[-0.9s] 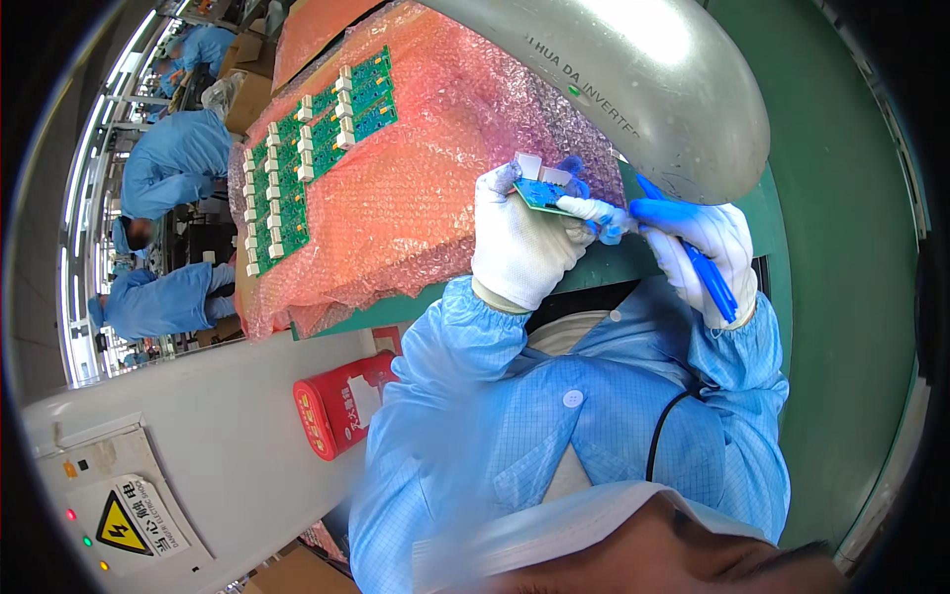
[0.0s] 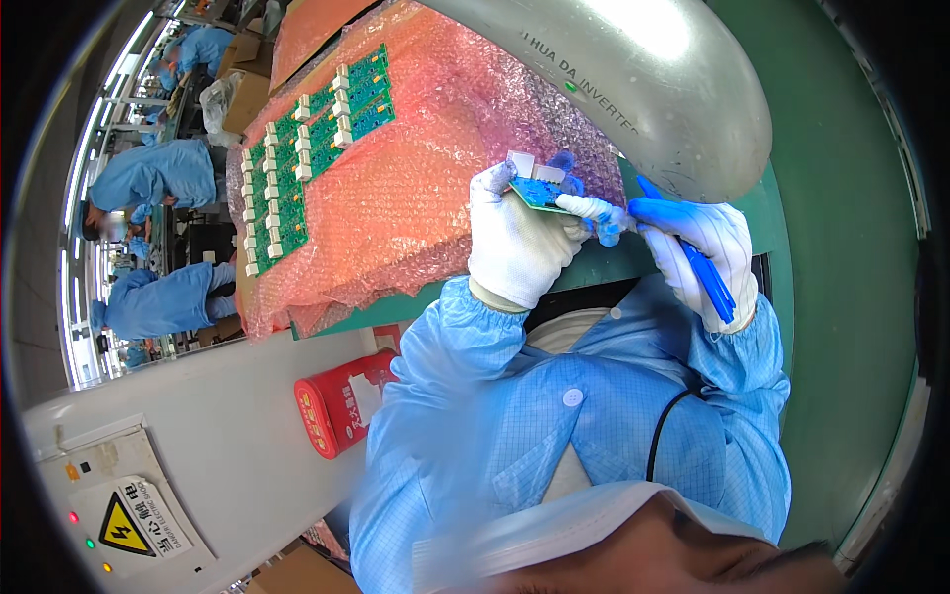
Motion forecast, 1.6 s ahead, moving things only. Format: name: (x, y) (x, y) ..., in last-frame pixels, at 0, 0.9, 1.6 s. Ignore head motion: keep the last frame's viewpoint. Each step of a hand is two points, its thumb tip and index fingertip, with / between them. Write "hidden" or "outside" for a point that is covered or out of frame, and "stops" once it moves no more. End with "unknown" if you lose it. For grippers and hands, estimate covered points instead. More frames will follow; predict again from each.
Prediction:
green circuit board with white connectors: (537, 189) (509, 257) (530, 263)
cloth-wrapped cleaning tool: (603, 215) (625, 210) (600, 215)
blue pen: (692, 254) (706, 284) (669, 282)
left hand: (506, 159)/(527, 173) (554, 263)/(388, 215) (585, 280)/(493, 248)
right hand: (650, 229)/(642, 206) (672, 238)/(668, 211) (649, 254)/(639, 224)

